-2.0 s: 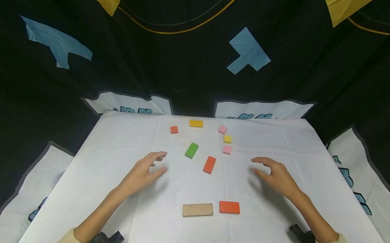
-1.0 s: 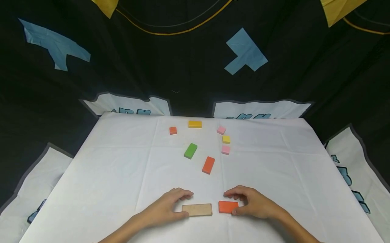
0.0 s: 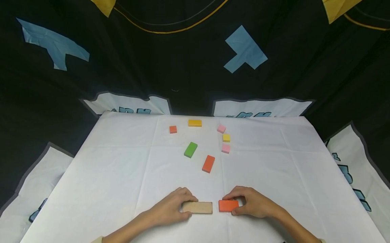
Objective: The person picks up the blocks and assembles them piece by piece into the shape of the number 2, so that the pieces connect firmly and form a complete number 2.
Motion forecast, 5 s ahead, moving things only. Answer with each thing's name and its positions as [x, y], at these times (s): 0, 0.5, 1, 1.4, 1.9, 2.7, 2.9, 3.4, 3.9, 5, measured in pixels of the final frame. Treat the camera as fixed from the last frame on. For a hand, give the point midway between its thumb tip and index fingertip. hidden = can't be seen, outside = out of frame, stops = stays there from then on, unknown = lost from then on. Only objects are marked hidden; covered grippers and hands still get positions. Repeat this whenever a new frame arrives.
long natural wood block: [198, 207] [198, 194] stops
red rectangular block: [229, 206] [229, 206] [229, 203] [228, 195] [224, 190] stops
left hand: [190, 207] [191, 194] [192, 192] [192, 192] [192, 192] [192, 192] [192, 192] [192, 192] [192, 192] [181, 148]
right hand: [222, 206] [222, 206] [222, 203] [221, 194] [218, 190] [211, 191] [211, 192] [208, 192] stops

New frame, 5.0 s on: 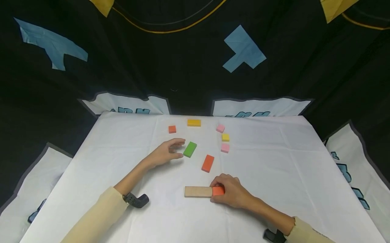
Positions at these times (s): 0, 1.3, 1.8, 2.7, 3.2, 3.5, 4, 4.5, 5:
green rectangular block: [190, 149] [190, 150] [190, 159] [194, 174] stops
left hand: [180, 148] [185, 148] [185, 157] [189, 172] [190, 175] stops

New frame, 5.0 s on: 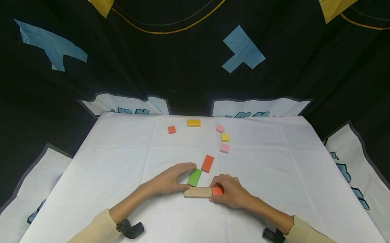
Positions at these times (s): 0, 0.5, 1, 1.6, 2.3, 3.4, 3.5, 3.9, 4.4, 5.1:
left hand: [188, 176] [189, 182] [187, 186] stops
right hand: [206, 194] [206, 194] [206, 194] [205, 191] [208, 169] [203, 162] [203, 163] [201, 163] stops

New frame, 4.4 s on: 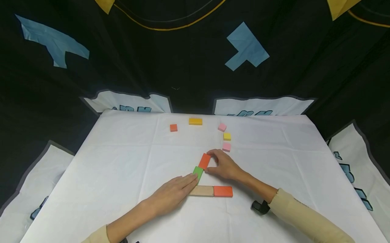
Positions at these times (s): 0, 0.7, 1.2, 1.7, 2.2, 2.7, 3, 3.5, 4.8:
small pink square block: [227, 146] [227, 146] [227, 146] [227, 146] [227, 146] [227, 146] [227, 146] [227, 147] [213, 145]
right hand: [201, 161] [200, 161] [199, 161] [199, 161] [200, 160] [210, 153] [219, 148] [223, 147] [208, 145]

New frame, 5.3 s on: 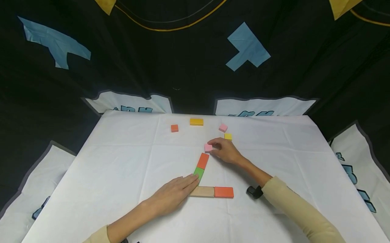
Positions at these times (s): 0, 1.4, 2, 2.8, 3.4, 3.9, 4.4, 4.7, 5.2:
small yellow square block: [229, 136] [229, 136] [229, 136] [229, 136] [228, 137] [222, 137] [211, 137] [208, 139] [207, 140]
right hand: [204, 147] [202, 149] [209, 144] [224, 136] [224, 137] [217, 136] [207, 136] [204, 139] [202, 139]

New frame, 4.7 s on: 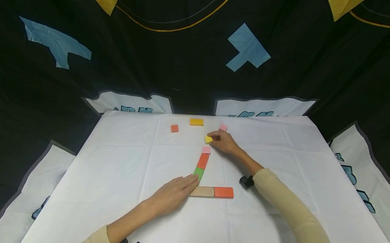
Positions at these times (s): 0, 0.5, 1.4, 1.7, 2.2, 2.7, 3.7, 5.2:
small pink square block: [224, 128] [224, 128] [224, 128] [224, 128] [224, 128] [224, 127] [223, 127] [208, 133]
right hand: [204, 139] [202, 139] [202, 141] [202, 141] [203, 140] [212, 131] [219, 127] [205, 133]

